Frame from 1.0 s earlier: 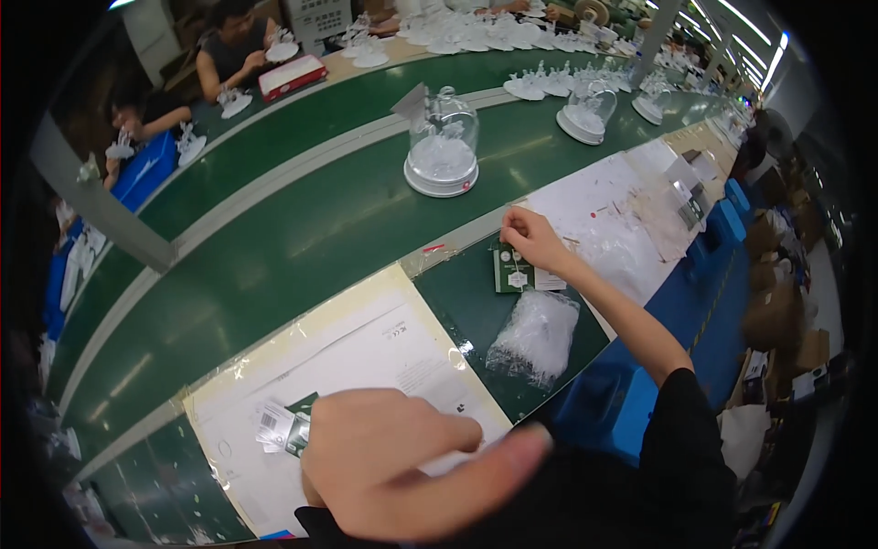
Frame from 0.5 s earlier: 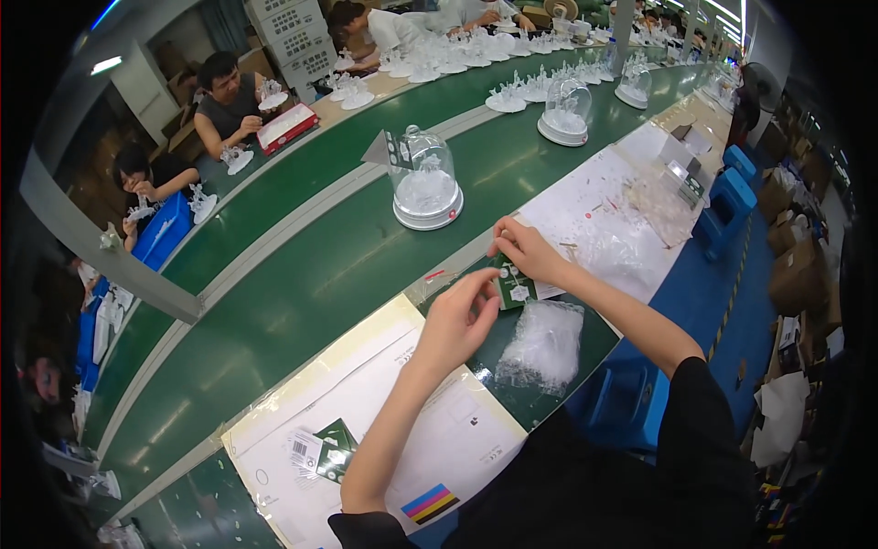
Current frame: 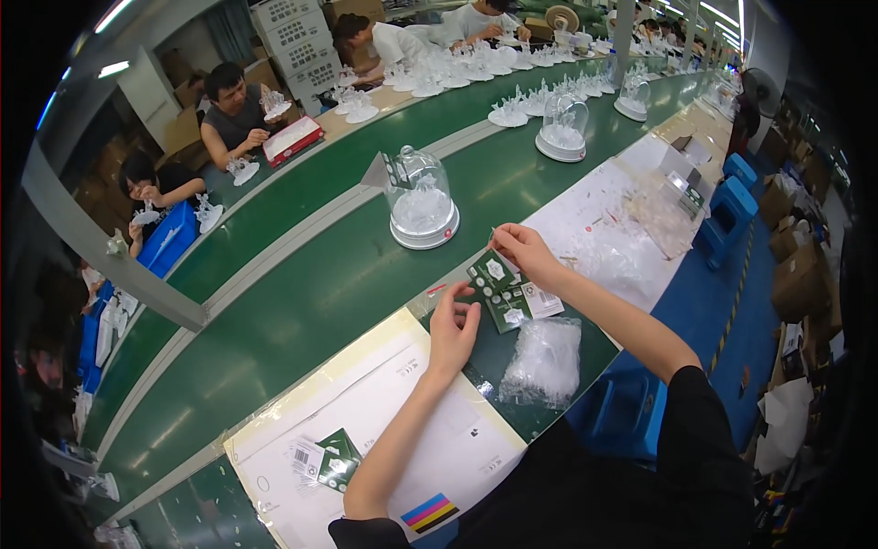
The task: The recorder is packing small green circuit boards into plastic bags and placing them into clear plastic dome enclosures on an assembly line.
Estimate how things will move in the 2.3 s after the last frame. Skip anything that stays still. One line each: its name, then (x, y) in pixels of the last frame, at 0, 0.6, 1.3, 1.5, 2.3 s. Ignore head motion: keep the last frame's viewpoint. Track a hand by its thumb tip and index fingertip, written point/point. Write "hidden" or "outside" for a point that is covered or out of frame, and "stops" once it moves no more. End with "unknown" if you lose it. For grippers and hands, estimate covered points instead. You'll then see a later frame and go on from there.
green hang tag with string: (494, 277) (453, 327) (450, 327) (456, 327) (461, 314)
left hand: (478, 307)/(464, 281) (442, 301)/(442, 299) (454, 313)/(447, 311) (459, 316)/(450, 311) (467, 318)/(453, 291)
right hand: (496, 232)/(491, 240) (445, 288)/(437, 288) (459, 300)/(458, 299) (464, 300)/(464, 299) (461, 294)/(463, 294)

